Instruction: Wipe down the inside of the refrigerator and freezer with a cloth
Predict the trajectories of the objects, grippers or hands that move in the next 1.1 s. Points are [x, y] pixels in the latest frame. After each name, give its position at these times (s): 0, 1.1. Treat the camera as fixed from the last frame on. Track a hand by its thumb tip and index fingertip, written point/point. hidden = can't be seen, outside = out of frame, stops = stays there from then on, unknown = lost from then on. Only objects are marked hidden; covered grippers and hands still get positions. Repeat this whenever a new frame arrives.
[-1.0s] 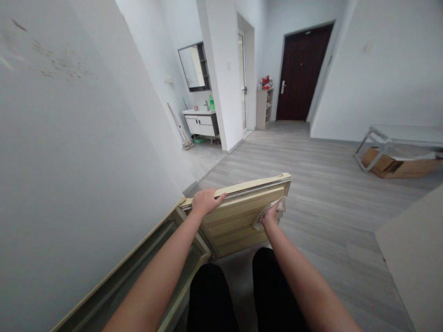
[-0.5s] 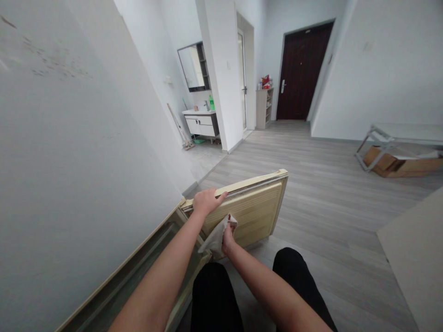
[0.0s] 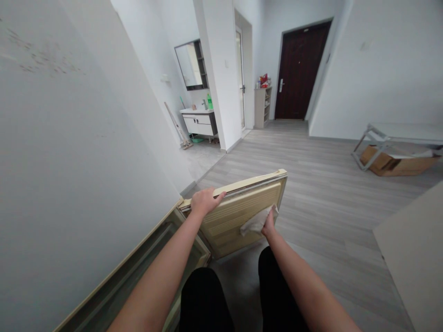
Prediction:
white cleaning cloth: [260, 220] [261, 248]
right hand: [269, 208]/[258, 208] [268, 238]/[260, 237]

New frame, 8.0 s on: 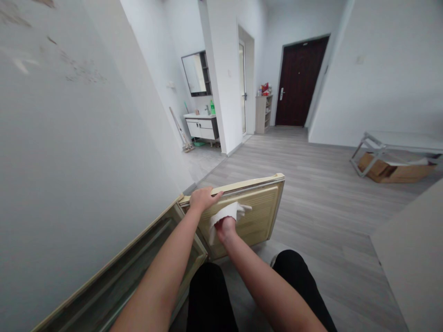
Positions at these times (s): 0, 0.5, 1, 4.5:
white cleaning cloth: [228, 213] [283, 177] [278, 189] [215, 245]
short cream freezer door: [237, 217] [235, 226] [237, 228] [238, 215]
right hand: [231, 201]/[219, 198] [270, 183]/[270, 186] [268, 186]/[269, 192] [218, 231]/[207, 238]

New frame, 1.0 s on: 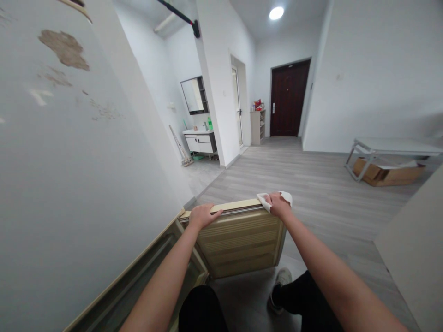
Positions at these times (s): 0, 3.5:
white cleaning cloth: [275, 198] [217, 259]
short cream freezer door: [238, 240] [238, 226]
right hand: [266, 196]/[267, 202] [220, 244]/[209, 253]

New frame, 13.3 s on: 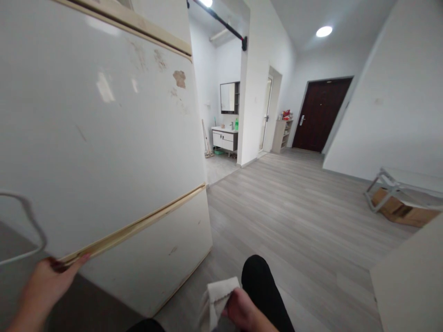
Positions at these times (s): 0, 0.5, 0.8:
white cleaning cloth: [218, 300] [241, 282] [245, 282]
right hand: [227, 293]/[217, 297] [252, 270]/[244, 277] [257, 269]/[249, 278]

